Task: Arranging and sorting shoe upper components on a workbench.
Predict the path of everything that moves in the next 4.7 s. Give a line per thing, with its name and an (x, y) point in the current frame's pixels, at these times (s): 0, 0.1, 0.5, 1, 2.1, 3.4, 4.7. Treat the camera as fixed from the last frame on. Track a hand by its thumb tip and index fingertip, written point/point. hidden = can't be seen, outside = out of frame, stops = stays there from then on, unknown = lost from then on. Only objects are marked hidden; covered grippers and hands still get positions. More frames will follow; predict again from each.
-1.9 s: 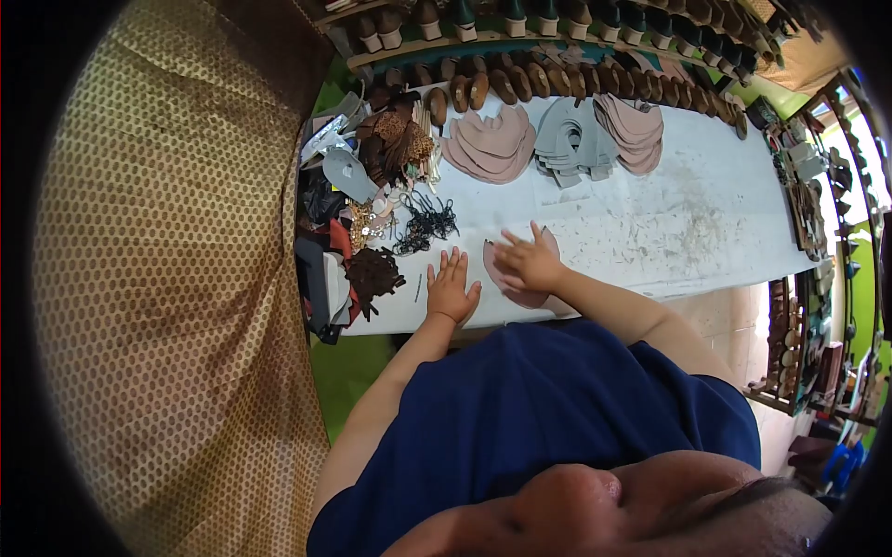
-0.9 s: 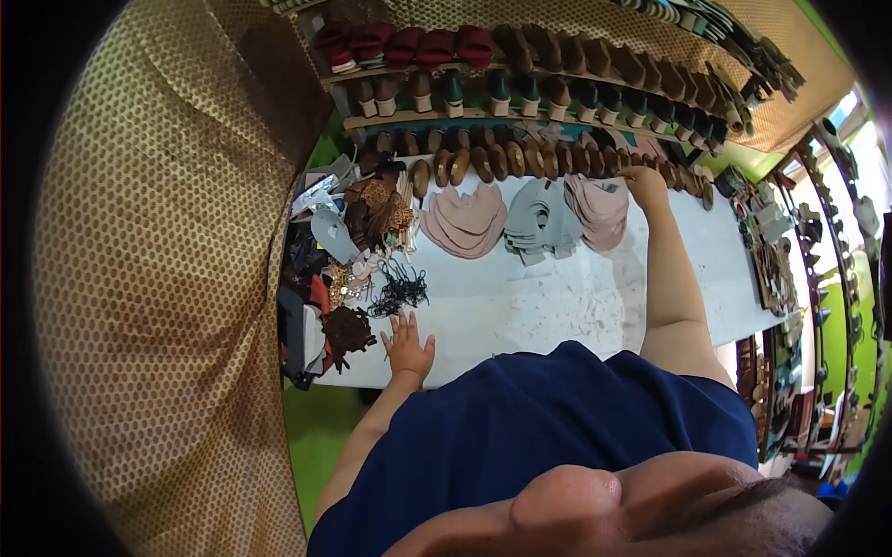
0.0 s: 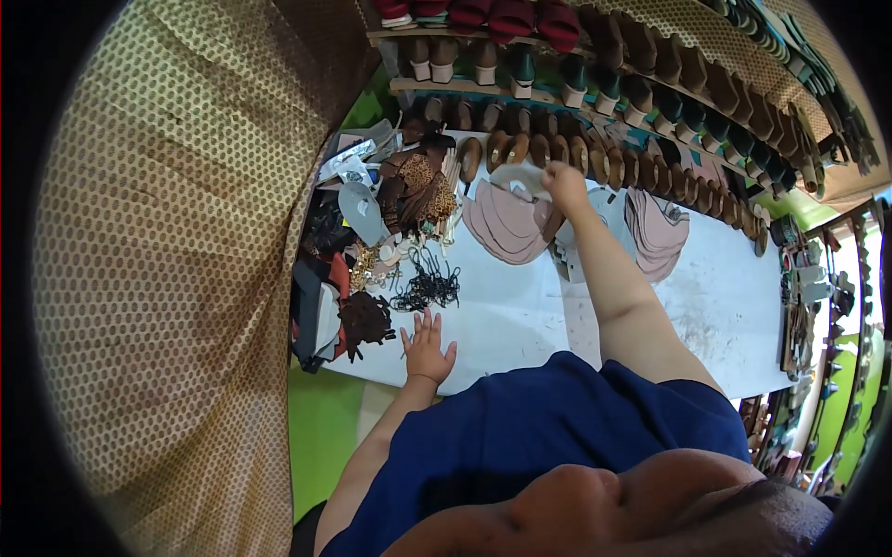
pink curved shoe upper piece: (521, 177) (520, 160) (501, 248) (510, 361) stops
thin black strip: hidden hidden hidden hidden (409, 267) (447, 258) (517, 354)
right hand: (545, 177)/(546, 173) (544, 159)/(545, 154) (522, 266)/(516, 259) (499, 334)/(494, 327) (412, 245)/(411, 236) (466, 214)/(474, 211) (532, 331)/(525, 309)

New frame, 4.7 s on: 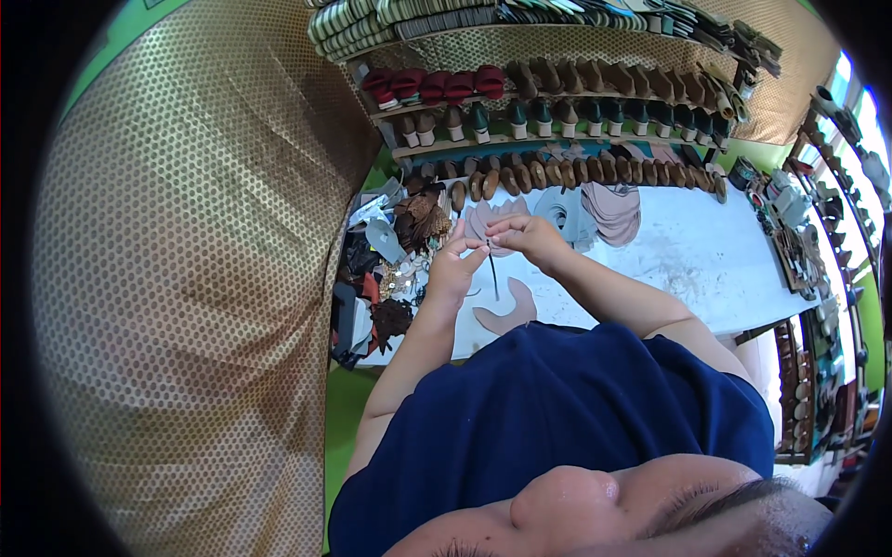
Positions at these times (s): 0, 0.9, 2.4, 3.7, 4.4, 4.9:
thin black strip: (493, 270) (550, 271) (518, 309) (517, 311) (511, 324) (510, 325)
left hand: (486, 249)/(487, 247) (470, 324)/(454, 307) (480, 333)/(471, 305) (488, 331)/(481, 309) unknown
right hand: (493, 240)/(489, 235) (547, 265)/(548, 265) (483, 303)/(485, 302) (556, 314)/(555, 312) (548, 338)/(549, 337) (548, 342)/(547, 340)

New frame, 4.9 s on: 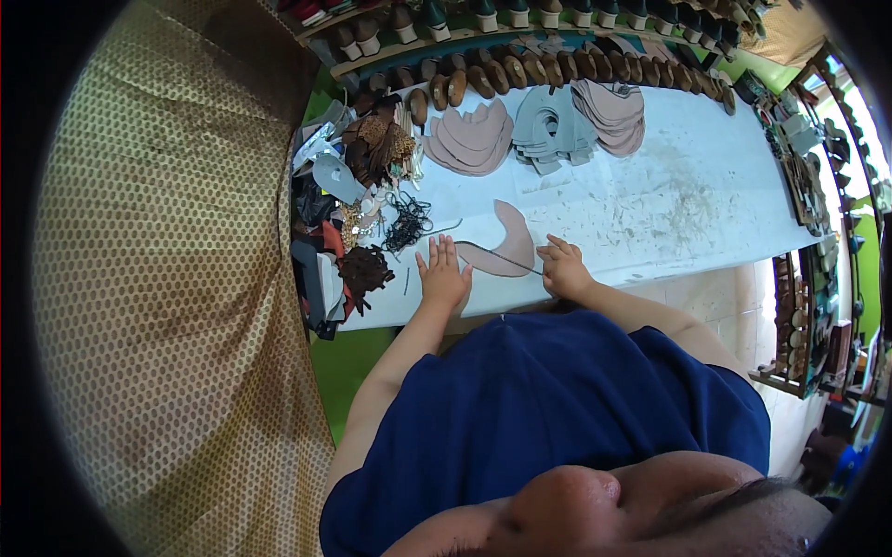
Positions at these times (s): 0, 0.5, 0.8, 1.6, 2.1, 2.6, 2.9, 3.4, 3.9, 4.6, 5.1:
pink curved shoe upper piece: (511, 258) (511, 258) (511, 258) (511, 258) (511, 258) (511, 258) (515, 260) (500, 272) (511, 279) stops
left hand: (469, 267)/(452, 239) (484, 274)/(487, 248) (484, 272)/(484, 246) (484, 279)/(489, 254) (503, 278)/(497, 243) (501, 275)/(497, 244) (499, 274)/(498, 243) (472, 267)/(455, 233) (504, 292)/(502, 257) (503, 292)/(506, 259) (512, 291)/(510, 253)
right hand: (549, 273)/(546, 271) (549, 274)/(548, 272) (548, 272)/(541, 264) (543, 227)/(533, 216) (542, 226)/(529, 212) (522, 212)/(518, 208) (531, 228)/(523, 222) (526, 278)/(524, 274) (544, 246)/(536, 241) (530, 234)/(530, 228) (529, 233)/(529, 228)

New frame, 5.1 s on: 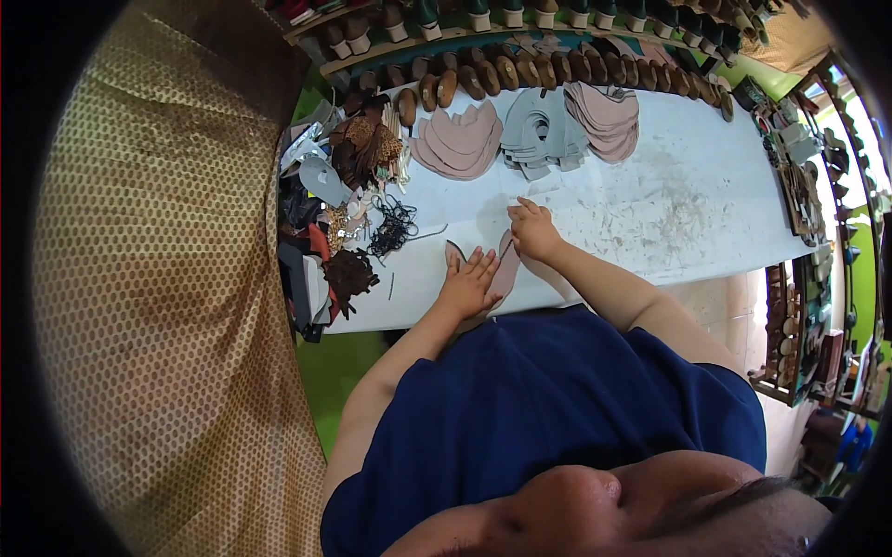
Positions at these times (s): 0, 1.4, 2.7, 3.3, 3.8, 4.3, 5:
pink curved shoe upper piece: (500, 284) (500, 284) (488, 288) (488, 275) (490, 288) (539, 200) (609, 116)
thin black strip: (500, 259) (501, 260) (475, 261) (475, 267) (475, 272) hidden hidden
left hand: (498, 296)/(496, 259) (503, 282)/(501, 245) (443, 289)/(429, 262) unknown
right hand: (517, 238)/(517, 233) (511, 232)/(511, 221) (495, 291)/(486, 259) (468, 259)/(462, 237) (507, 296)/(482, 280) (566, 197)/(551, 186) (548, 134)/(537, 129)

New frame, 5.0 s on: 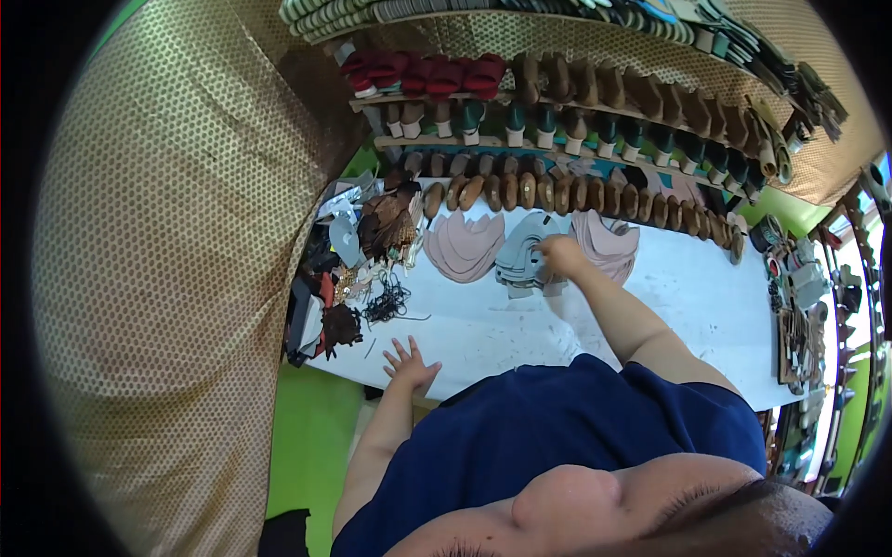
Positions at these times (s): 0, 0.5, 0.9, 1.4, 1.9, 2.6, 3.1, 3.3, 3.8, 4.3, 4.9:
pink curved shoe upper piece: (467, 248) (466, 252) (463, 243) (462, 243) (467, 242) (485, 183) (482, 334) (483, 338) (490, 341) stops
thin black strip: (413, 319) (413, 319) (413, 319) (413, 319) (413, 319) (413, 319) (413, 319) (413, 319) (413, 319) (402, 324) (495, 316)
right hand: (545, 257)/(537, 251) (474, 262)/(476, 257) (472, 221)/(474, 220) (478, 242)/(479, 240) (481, 254)/(482, 251) (499, 185)/(503, 181) (504, 351)/(499, 350) (506, 351)/(503, 350) (445, 345)/(439, 341) (423, 343)/(421, 338) (504, 319)/(505, 319)

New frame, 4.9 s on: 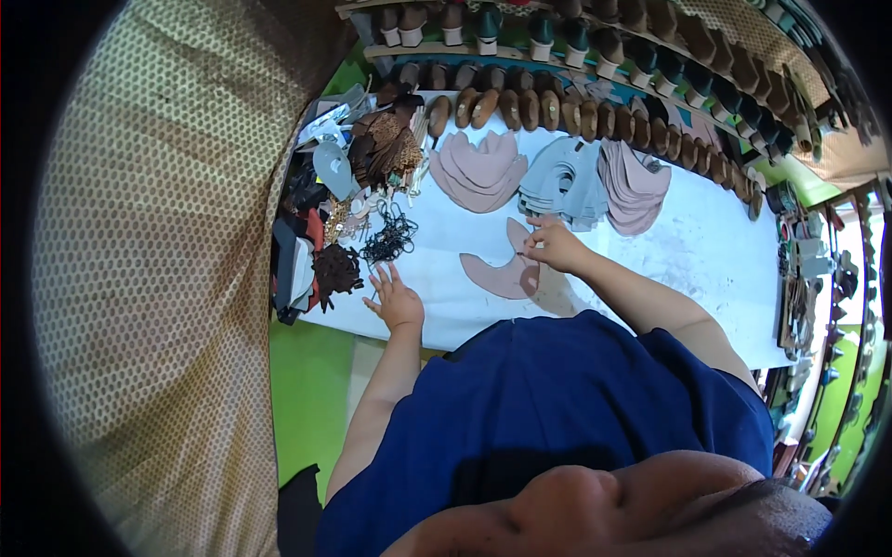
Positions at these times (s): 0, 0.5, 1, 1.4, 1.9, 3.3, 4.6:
thin black strip: (523, 256) (480, 218) (479, 224) (480, 231) (509, 217) (464, 262) (450, 275)
right hand: (528, 257)/(528, 256) (479, 223)/(480, 217) (482, 218)/(483, 214) (480, 220)/(481, 217) (514, 209)/(511, 212) (461, 246)/(465, 243) (481, 284)/(473, 257)

